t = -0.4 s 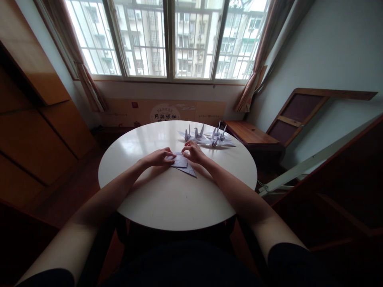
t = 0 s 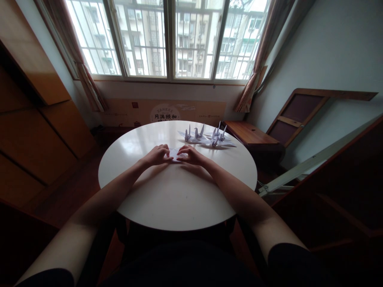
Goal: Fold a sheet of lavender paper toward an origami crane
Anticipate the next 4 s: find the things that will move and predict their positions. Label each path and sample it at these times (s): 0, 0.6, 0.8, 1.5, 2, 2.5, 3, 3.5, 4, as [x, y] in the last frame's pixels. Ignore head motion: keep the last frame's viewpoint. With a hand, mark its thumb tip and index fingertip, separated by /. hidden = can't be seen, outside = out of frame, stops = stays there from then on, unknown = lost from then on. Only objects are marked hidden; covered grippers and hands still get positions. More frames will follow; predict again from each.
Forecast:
left hand: [173, 159]/[169, 159] [174, 162]/[170, 161] [174, 159]/[169, 161] [172, 159]/[174, 155] [171, 155]/[174, 153] [173, 158]/[176, 151] [171, 158]/[173, 157] [170, 152]/[167, 147] [177, 160]/[175, 160]
right hand: [178, 160]/[177, 157] [178, 162]/[177, 160] [178, 159]/[178, 160] [180, 154]/[181, 155] [179, 156]/[179, 156] [179, 155]/[183, 157] [179, 155]/[185, 158] [176, 155]/[177, 157] [176, 152]/[179, 147]

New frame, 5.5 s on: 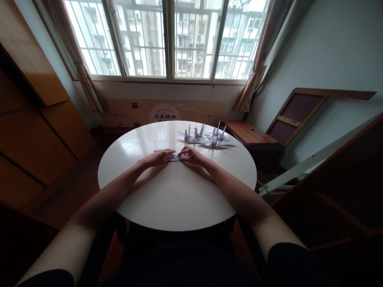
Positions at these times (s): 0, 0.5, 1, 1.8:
left hand: [171, 158]/[177, 153] [171, 158]/[171, 152] [165, 154]/[165, 153] [168, 159]/[177, 156]
right hand: [179, 159]/[178, 157] [181, 158]/[180, 158] [182, 156]/[185, 159] [182, 155]/[186, 160]

